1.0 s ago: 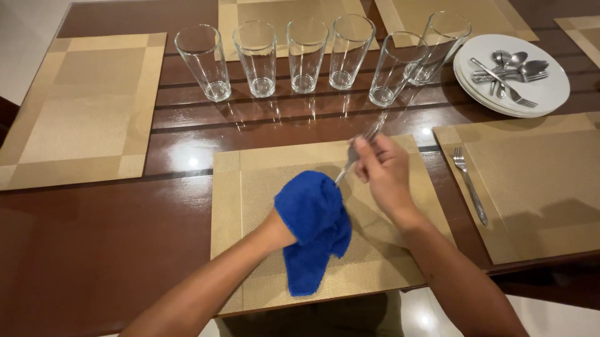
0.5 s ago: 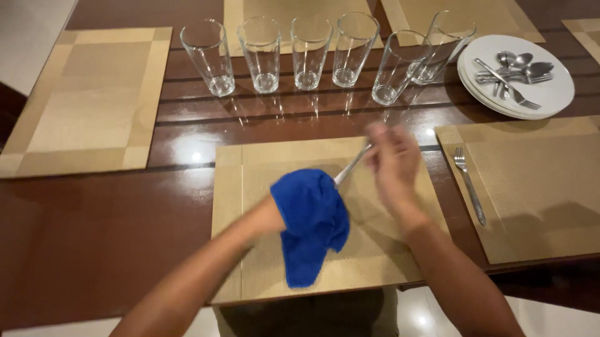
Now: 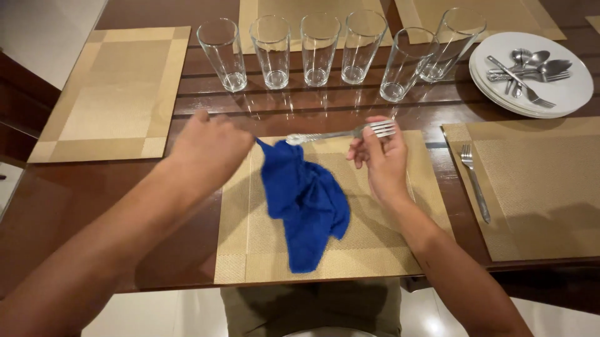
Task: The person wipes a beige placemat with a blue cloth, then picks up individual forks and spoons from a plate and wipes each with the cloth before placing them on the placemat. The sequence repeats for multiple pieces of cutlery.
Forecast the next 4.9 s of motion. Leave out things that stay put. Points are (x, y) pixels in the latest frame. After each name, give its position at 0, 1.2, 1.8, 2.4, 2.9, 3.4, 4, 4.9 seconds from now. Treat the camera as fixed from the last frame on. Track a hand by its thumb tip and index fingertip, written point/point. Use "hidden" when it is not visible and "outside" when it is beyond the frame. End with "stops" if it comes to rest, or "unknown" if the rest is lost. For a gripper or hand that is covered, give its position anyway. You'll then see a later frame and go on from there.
blue cloth: (303, 202) (291, 187) stops
silver fork: (342, 134) (123, 39) (139, 32) (140, 33) (142, 33) (142, 34) (140, 32) (139, 30)
left hand: (231, 141)/(240, 140) (121, 40)/(124, 37) (130, 34)/(138, 39) (138, 35)/(140, 29) (141, 33)/(143, 28) (141, 33)/(144, 29) (140, 30)/(140, 27) (133, 29)/(130, 36)
right hand: (368, 129)/(371, 118) (325, 159)/(320, 158) (343, 172)/(338, 169) (340, 171)/(336, 169) (340, 171)/(335, 169) (339, 171)/(336, 169) (341, 171)/(337, 168) (330, 162)/(325, 160)

